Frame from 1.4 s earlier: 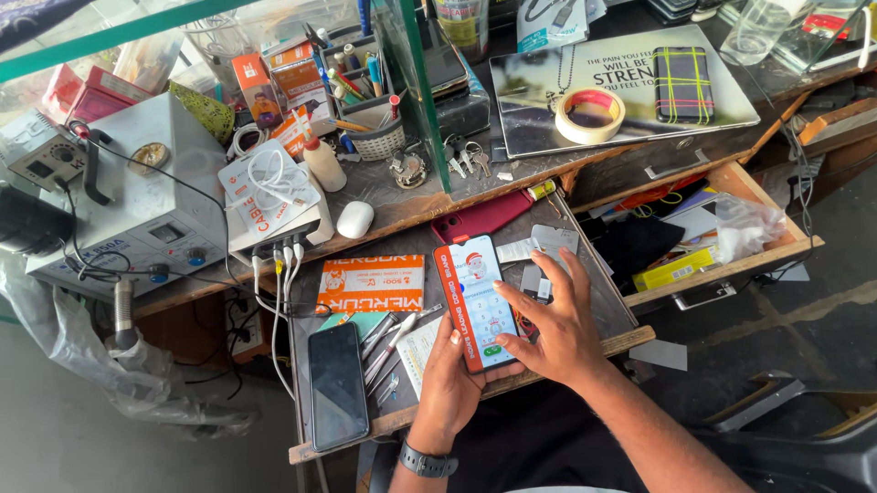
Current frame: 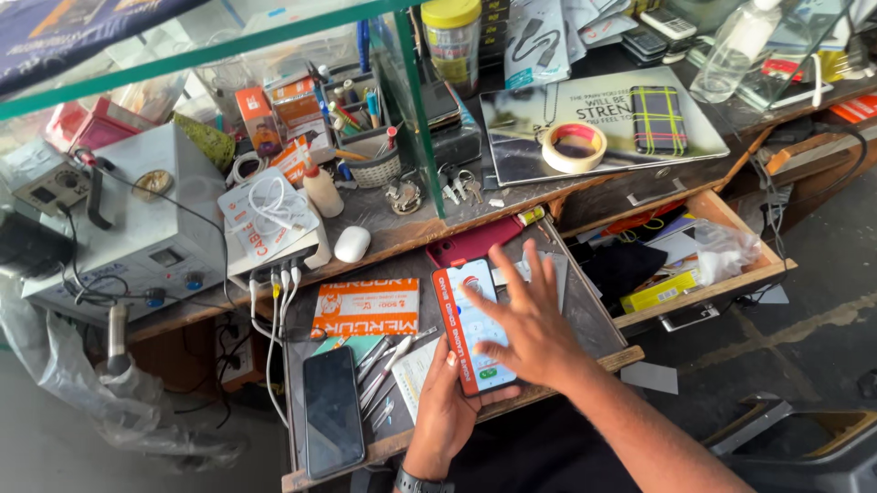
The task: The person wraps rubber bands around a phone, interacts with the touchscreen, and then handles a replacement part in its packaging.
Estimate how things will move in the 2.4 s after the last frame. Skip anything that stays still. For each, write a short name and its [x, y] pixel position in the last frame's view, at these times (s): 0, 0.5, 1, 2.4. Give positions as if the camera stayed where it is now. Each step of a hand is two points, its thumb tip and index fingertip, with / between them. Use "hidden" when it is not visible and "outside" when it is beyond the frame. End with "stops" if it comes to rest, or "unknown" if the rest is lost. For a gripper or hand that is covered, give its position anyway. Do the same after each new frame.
right hand: [472, 352]/[460, 286] [525, 314]/[542, 317] [519, 332]/[515, 311] [485, 388]/[481, 338]

